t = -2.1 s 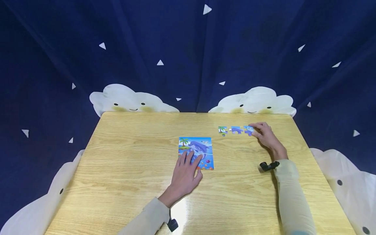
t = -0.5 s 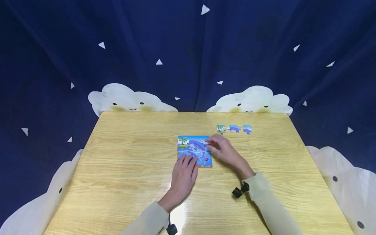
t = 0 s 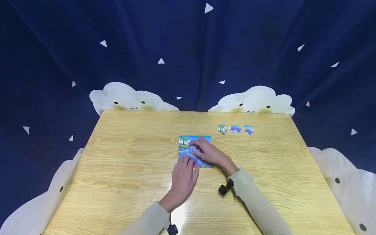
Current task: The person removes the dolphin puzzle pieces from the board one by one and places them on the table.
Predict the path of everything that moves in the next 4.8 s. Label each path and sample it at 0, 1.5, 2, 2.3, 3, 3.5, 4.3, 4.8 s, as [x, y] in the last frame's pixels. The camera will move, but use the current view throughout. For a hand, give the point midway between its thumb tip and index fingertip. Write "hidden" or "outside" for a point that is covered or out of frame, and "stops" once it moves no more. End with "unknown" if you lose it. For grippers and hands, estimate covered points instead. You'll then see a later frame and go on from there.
blue water edge puzzle piece: [184, 150] [185, 150] [184, 151] [185, 151] [186, 151] [190, 151] [211, 146] [222, 142]
right hand: [192, 149] [187, 151] [187, 153] [187, 154] [190, 154] [194, 151] [215, 145] [226, 143]

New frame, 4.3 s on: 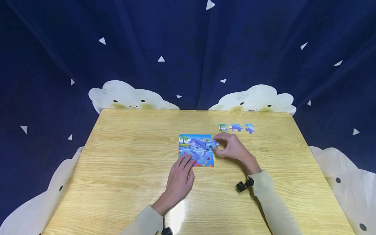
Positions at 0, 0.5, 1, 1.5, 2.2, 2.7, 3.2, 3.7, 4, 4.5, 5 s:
blue water edge puzzle piece: [211, 145] [223, 142] [226, 141] stops
right hand: [215, 144] [226, 142] [229, 142] [229, 141] [229, 141] [229, 140] [224, 141] [209, 148] [203, 150] [200, 148] [200, 149]

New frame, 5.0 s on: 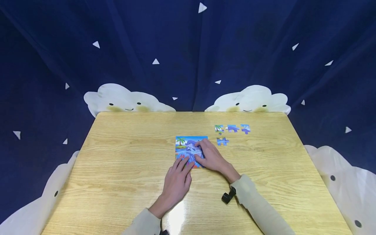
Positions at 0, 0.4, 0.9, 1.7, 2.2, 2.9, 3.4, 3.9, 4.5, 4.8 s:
four-tab dolphin puzzle piece: [193, 150] [192, 149] [192, 152] [192, 151] [192, 150] [192, 150] [195, 149] [203, 148] [228, 142] [235, 142]
right hand: [196, 151] [196, 151] [194, 153] [193, 149] [191, 148] [191, 150] [196, 150] [209, 149] [232, 145] [239, 144]

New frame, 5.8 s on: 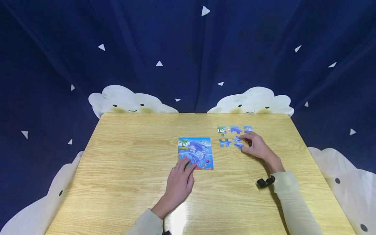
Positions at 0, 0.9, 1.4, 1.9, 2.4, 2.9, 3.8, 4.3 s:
right hand: [242, 143] [240, 140] [222, 147] [206, 149] [206, 149] [205, 147] [205, 150] [203, 155]

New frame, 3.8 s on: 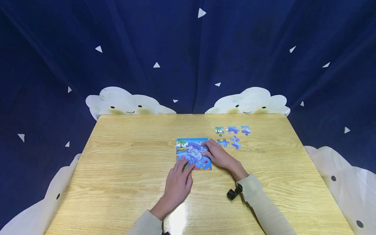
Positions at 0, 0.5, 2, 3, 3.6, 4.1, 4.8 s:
blue and purple edge puzzle piece: [203, 151] [203, 154] [206, 152] [237, 142] [248, 142] stops
right hand: [203, 150] [201, 155] [212, 153] [241, 144] [252, 142] stops

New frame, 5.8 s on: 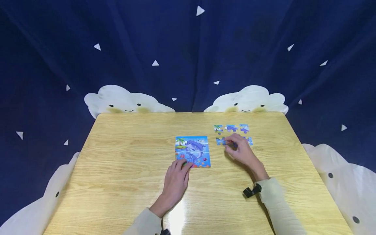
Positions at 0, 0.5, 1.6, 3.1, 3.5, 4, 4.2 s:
left hand: [193, 166] [192, 167] [180, 169] [180, 162] [180, 158] stops
right hand: [227, 144] [200, 159] [184, 162] [184, 163] [185, 163] [186, 160] [189, 159]

